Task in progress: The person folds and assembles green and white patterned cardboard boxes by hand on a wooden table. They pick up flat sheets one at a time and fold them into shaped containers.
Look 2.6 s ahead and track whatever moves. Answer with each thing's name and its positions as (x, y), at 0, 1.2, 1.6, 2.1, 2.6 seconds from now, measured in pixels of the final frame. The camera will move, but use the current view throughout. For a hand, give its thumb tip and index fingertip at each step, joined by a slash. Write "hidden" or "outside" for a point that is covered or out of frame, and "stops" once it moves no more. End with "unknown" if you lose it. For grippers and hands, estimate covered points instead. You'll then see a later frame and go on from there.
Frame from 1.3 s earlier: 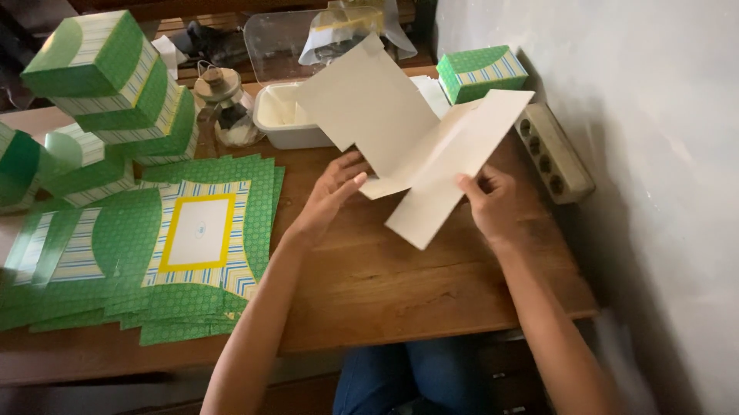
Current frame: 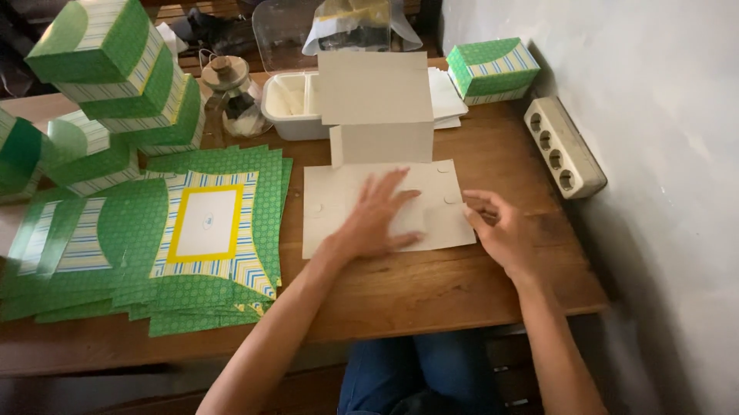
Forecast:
left hand: (421, 243)/(422, 195) (417, 225)/(421, 191) (411, 232)/(417, 185) (414, 232)/(416, 188) (419, 233)/(413, 186)
right hand: (462, 211)/(466, 191) (430, 296)/(426, 252) (432, 285)/(424, 249) (431, 248)/(423, 219) (433, 207)/(456, 182)

